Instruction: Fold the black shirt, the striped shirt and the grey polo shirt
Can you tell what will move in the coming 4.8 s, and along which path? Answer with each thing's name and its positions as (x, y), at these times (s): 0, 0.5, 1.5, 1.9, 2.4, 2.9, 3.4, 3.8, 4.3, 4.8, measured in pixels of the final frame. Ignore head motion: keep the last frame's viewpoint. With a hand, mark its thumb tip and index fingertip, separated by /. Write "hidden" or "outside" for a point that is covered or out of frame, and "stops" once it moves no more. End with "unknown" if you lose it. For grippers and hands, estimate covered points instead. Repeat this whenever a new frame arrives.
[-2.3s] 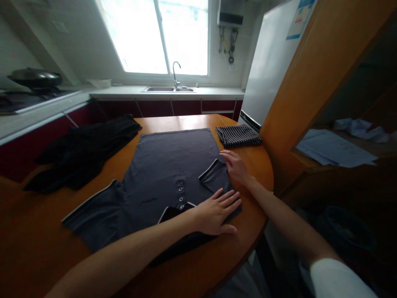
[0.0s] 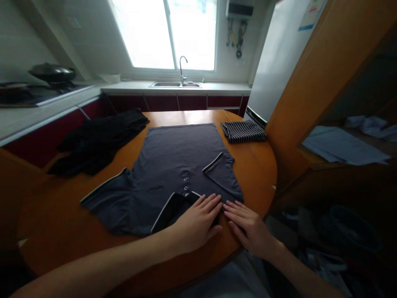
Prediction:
grey polo shirt: (183, 167) (182, 168) (178, 170) (177, 170) (175, 173) (187, 171) (182, 173) (183, 172) (182, 171) (187, 170)
left hand: (221, 229)/(225, 206) (223, 234)/(232, 214) (224, 236)/(232, 216) (225, 237)/(232, 217) (190, 194)/(197, 181) (101, 199)/(83, 204) (94, 196)/(89, 199) (94, 194)/(89, 192) (124, 177)/(123, 169) (113, 192)/(130, 174)
right hand: (233, 223)/(220, 210) (231, 178)/(228, 163) (218, 163)/(226, 154) (220, 165)/(226, 157) (221, 163)/(224, 156) (209, 166)/(210, 157) (129, 270)/(117, 238) (129, 275)/(114, 242) (143, 168)/(141, 174) (144, 191)/(144, 179)

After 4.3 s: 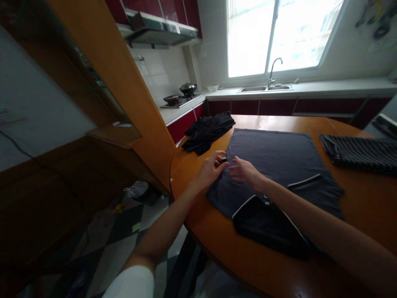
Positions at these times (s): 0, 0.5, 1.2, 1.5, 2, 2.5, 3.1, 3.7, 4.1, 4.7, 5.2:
left hand: (224, 161)/(223, 155) (210, 169)/(221, 160) (229, 156)/(229, 157) (220, 154)/(223, 154) (224, 160)/(222, 162) (219, 153)/(220, 154) (225, 160)/(221, 161) (223, 159)/(220, 161) (219, 158)/(218, 159) (230, 180)/(229, 166) (223, 170)/(224, 162)
right hand: (235, 159)/(230, 162) (229, 177)/(229, 167) (238, 172)/(235, 166) (239, 173)/(235, 164) (240, 172)/(236, 164) (240, 174)/(242, 170) (240, 169)/(236, 165) (240, 171)/(237, 167) (239, 171)/(236, 168) (240, 171)/(237, 173) (237, 171)/(237, 168)

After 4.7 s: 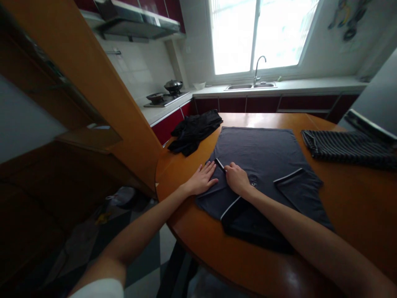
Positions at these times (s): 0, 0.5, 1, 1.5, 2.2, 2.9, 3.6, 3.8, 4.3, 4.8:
left hand: (218, 181)/(217, 166) (211, 171)/(211, 162) (213, 173)/(214, 164) (212, 174)/(210, 163) (202, 212)/(211, 194) unknown
right hand: (227, 172)/(225, 173) (224, 172)/(224, 168) (226, 172)/(223, 172) (218, 178)/(217, 166) (217, 177)/(217, 164) (208, 201)/(208, 198) (226, 189)/(224, 191) (229, 188)/(227, 190) (231, 188)/(229, 190) (233, 179)/(231, 180)

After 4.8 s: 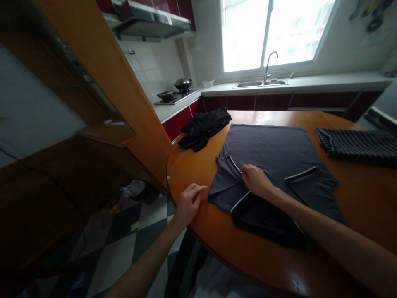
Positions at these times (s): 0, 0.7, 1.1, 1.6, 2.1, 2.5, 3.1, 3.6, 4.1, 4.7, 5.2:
left hand: (205, 192)/(210, 189) (215, 205)/(221, 189) (221, 169)/(228, 163) (225, 172)/(231, 164) (228, 171)/(233, 163) (230, 183)/(238, 174) (233, 165)/(238, 156) (242, 166)/(241, 156) (223, 152)/(226, 148) (219, 153)/(216, 155) (215, 154)/(214, 156)
right hand: (242, 174)/(240, 174) (243, 171)/(244, 172) (236, 171)/(233, 171) (203, 236)/(208, 203) (232, 215)/(228, 204) (299, 179)/(291, 168) (298, 176)/(294, 164) (281, 176)/(286, 163) (291, 169)/(291, 161) (317, 162)/(311, 159) (320, 162)/(315, 160)

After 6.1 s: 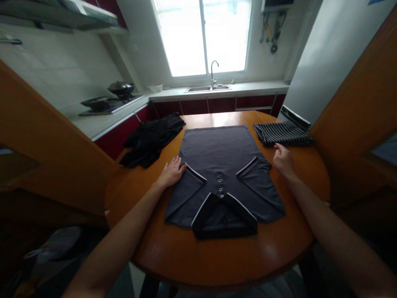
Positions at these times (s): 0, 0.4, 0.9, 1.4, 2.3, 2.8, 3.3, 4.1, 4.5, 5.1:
left hand: (186, 165)/(182, 158) (182, 165)/(176, 161) (172, 166)/(173, 162) (174, 165)/(173, 168) (170, 167)/(172, 168) (169, 163)/(171, 162) (175, 162)/(178, 161) (169, 160)/(174, 157) (178, 163)/(182, 161) (187, 167)/(191, 166)
right hand: (277, 150)/(274, 143) (276, 150)/(273, 145) (275, 150)/(271, 145) (272, 150)/(269, 146) (276, 145)/(271, 146) (276, 145)/(271, 147) (282, 143)/(274, 145) (281, 144)/(273, 146) (281, 144)/(273, 146) (242, 171)/(244, 173)

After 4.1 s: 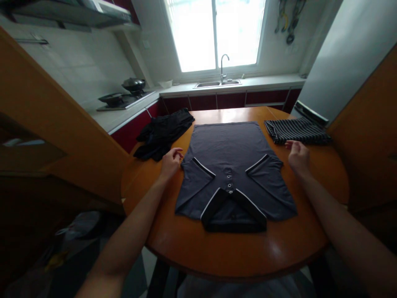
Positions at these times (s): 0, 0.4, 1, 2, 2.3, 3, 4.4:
left hand: (179, 154)/(183, 151) (187, 157)/(192, 155) (196, 161)/(200, 161) (194, 161)/(196, 157) (195, 159)/(195, 157) (194, 158)/(193, 156) (212, 173)/(209, 160)
right hand: (295, 141)/(286, 143) (295, 141)/(286, 143) (251, 167)/(253, 170) (249, 170)/(250, 174) (269, 154)/(265, 154) (272, 154)/(267, 154) (276, 147)/(272, 144)

